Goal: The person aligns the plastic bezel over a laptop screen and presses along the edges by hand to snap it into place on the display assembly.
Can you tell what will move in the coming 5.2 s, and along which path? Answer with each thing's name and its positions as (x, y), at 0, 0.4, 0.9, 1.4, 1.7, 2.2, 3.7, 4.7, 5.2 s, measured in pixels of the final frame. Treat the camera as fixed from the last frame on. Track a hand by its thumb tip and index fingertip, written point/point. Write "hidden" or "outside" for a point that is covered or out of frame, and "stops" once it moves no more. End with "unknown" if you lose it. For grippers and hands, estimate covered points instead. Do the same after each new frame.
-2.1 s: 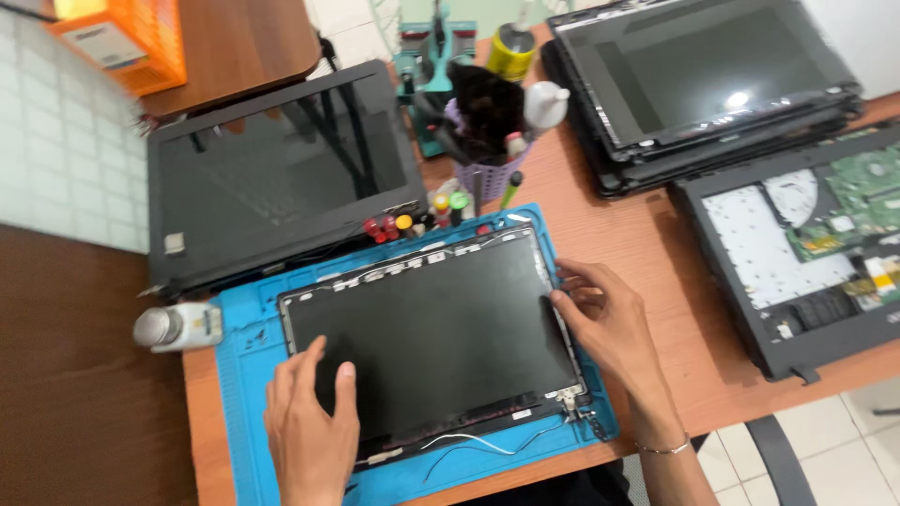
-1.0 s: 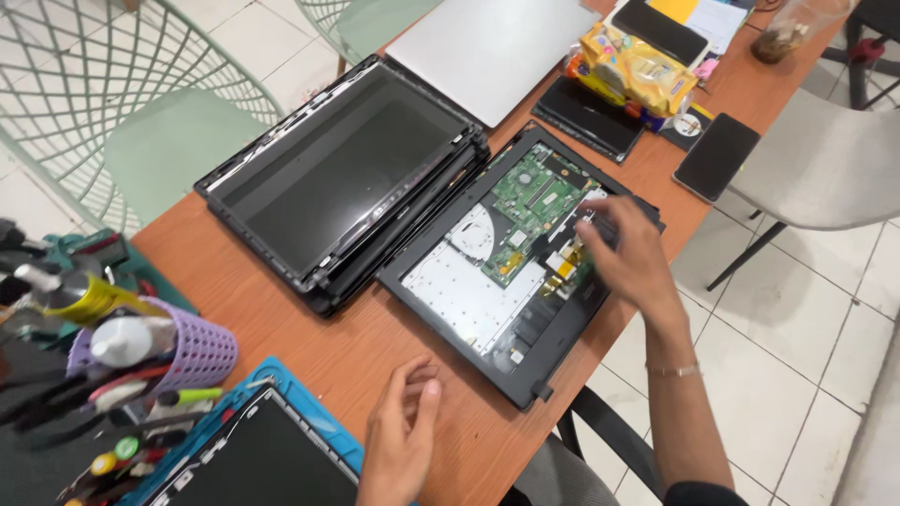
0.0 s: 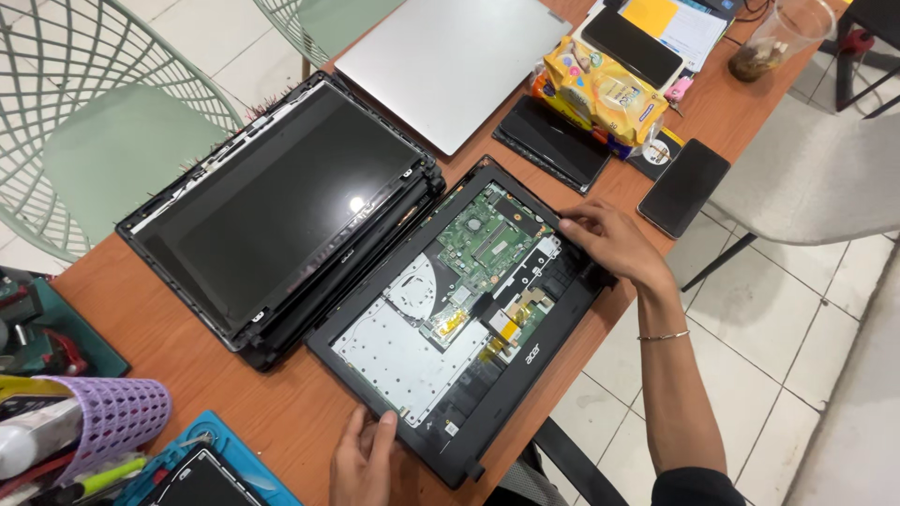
black Acer plastic screen bezel: (464, 316) (470, 311) (477, 306) (484, 302) (464, 312) (342, 458) outside outside outside
left hand: (388, 413)/(376, 399) (394, 408)/(380, 411) (392, 408)/(390, 423) (397, 413)/(382, 408) (370, 432)/(365, 426) outside outside outside outside
right hand: (562, 224)/(564, 218) (557, 236)/(571, 224) (585, 212)/(585, 209) (602, 208)/(592, 200) (599, 210)/(591, 202) (503, 311)/(496, 300) (345, 496)/(337, 461) outside/(316, 474) outside/(318, 475)

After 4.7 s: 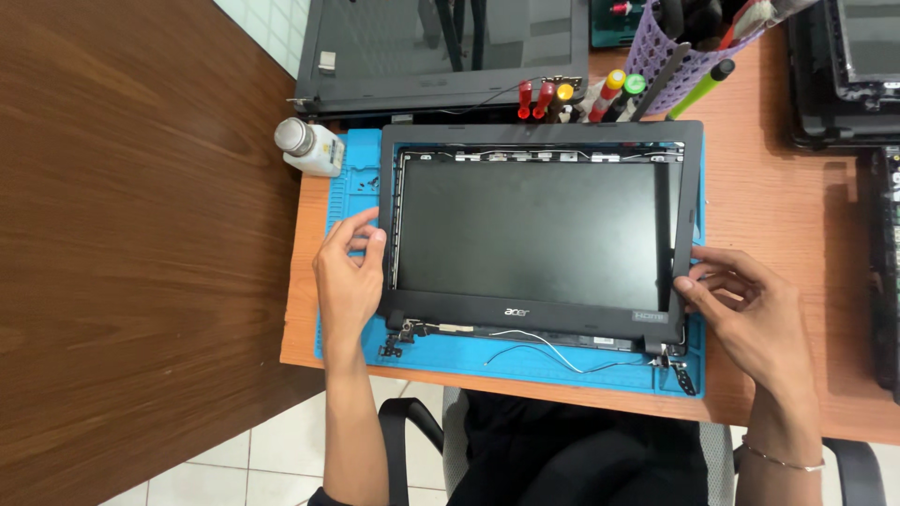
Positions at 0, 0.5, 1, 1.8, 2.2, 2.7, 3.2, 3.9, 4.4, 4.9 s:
thin white and black antenna wires: (554, 353) (554, 353) (554, 353) (524, 340) (523, 341) (511, 360) (595, 376) (555, 376) stops
left hand: (380, 233)/(378, 211) (390, 234)/(386, 210) (396, 236)/(392, 213) (635, 382)/(627, 362) (628, 371)/(628, 363) (624, 375)/(614, 367) (608, 386)/(596, 378) (515, 367)/(512, 361) (370, 282)/(372, 271) (378, 280)/(377, 272)
right hand: (683, 284)/(692, 250) (689, 282)/(695, 252) (688, 284)/(695, 253) (688, 288)/(699, 252) (683, 353)/(676, 321) (674, 390)/(671, 341) (664, 378)/(664, 337) (660, 349)/(664, 318) (696, 307)/(699, 281) (690, 305)/(697, 281)

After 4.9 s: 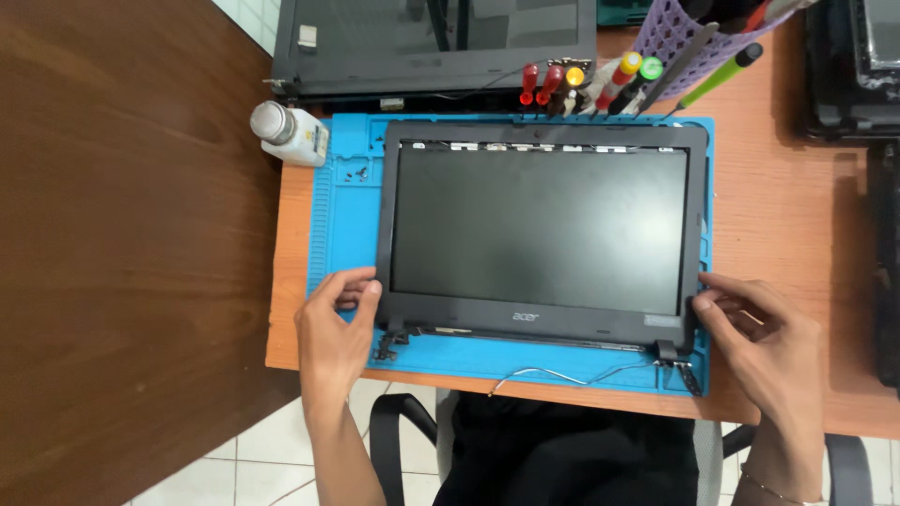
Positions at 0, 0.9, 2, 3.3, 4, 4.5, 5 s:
black Acer plastic screen bezel: (540, 232) (538, 234) (534, 234) (536, 242) (540, 248) (560, 257) (566, 259)
laptop display assembly with hinges: (540, 235) (538, 232) (534, 233) (536, 242) (540, 248) (560, 257) (566, 259)
left hand: (373, 284)/(371, 274) (373, 279)/(370, 273) (377, 293)/(371, 282) (385, 246)/(375, 242) (375, 245)/(383, 244) (373, 241)/(375, 254) (373, 193)/(379, 208)
right hand: (700, 302)/(707, 276) (696, 317)/(706, 290) (697, 313)/(704, 288) (695, 251)/(703, 244) (719, 258)/(714, 239) (764, 221)/(740, 206) (781, 224)/(753, 212)

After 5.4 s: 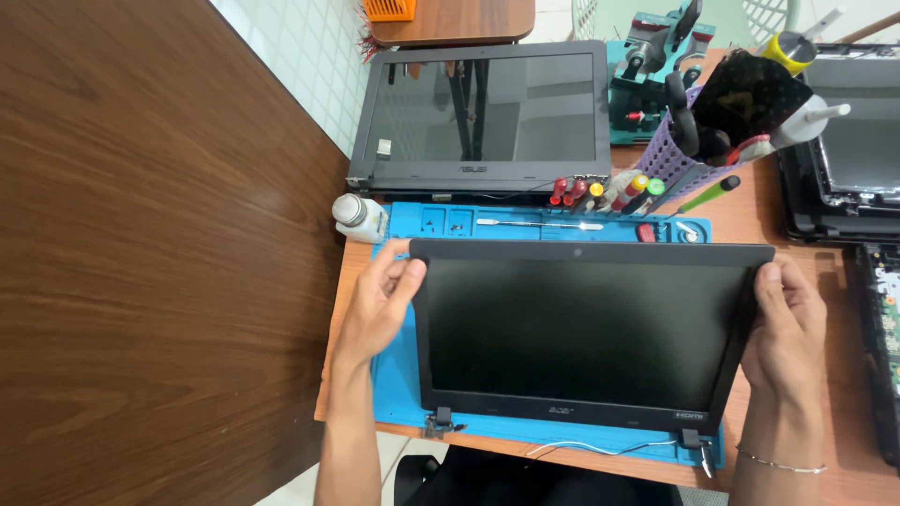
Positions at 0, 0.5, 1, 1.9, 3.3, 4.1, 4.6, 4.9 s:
left hand: (418, 265)/(428, 260) (420, 252)/(420, 261) (420, 242)/(425, 255) (458, 252)/(457, 250) (542, 252)/(532, 249) (578, 254)/(572, 251) (587, 266)/(576, 254) (621, 255)/(604, 252)

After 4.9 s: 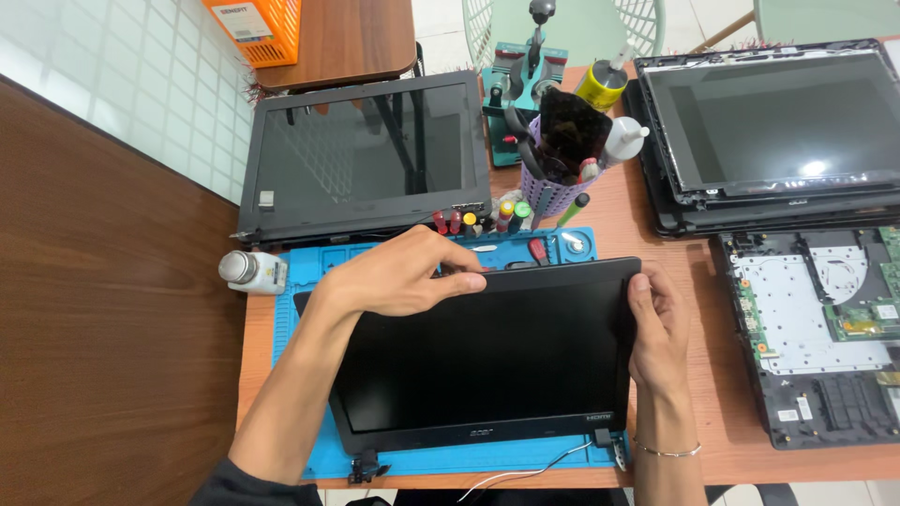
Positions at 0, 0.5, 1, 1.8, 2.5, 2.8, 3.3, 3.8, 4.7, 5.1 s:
left hand: (480, 285)/(475, 282) (496, 283)/(486, 283) (514, 286)/(505, 282) (557, 276)/(532, 278) (581, 279)/(563, 276) (592, 276)/(569, 270) (616, 270)/(588, 268) (634, 264)/(600, 264) (625, 261)/(592, 260) (614, 277)/(594, 260)

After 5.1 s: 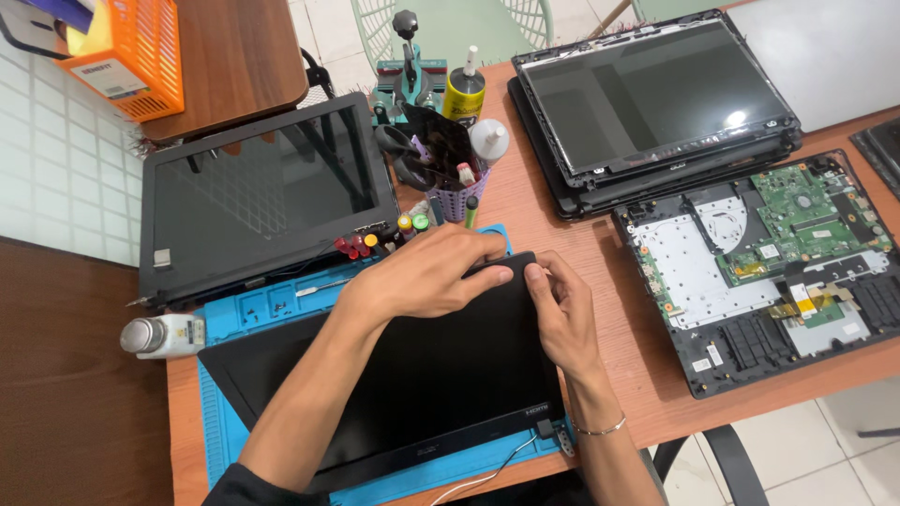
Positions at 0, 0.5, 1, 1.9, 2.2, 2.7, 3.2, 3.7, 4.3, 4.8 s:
black Acer plastic screen bezel: (394, 377) (395, 375) (399, 375) (397, 375) (398, 372) (396, 372) (392, 368) (388, 363) (397, 366) (409, 359)
laptop display assembly with hinges: (394, 377) (395, 375) (399, 375) (397, 375) (398, 372) (396, 372) (392, 368) (388, 363) (397, 366) (409, 359)
left hand: (509, 276)/(493, 262) (501, 281)/(484, 266) (500, 279)/(486, 268) (528, 260)/(509, 257) (533, 262)/(511, 261) (533, 259)/(514, 258) (526, 254)/(508, 254) (519, 247)/(502, 245) (527, 251)/(511, 249) (532, 251)/(518, 248)
right hand: (529, 268)/(516, 276) (528, 270)/(515, 274) (533, 280)/(515, 268) (529, 294)/(524, 302) (530, 309)/(519, 305) (529, 330)/(536, 343) (534, 345)/(540, 356) (540, 383)/(551, 389) (549, 411)/(560, 421) (560, 428)/(572, 448)

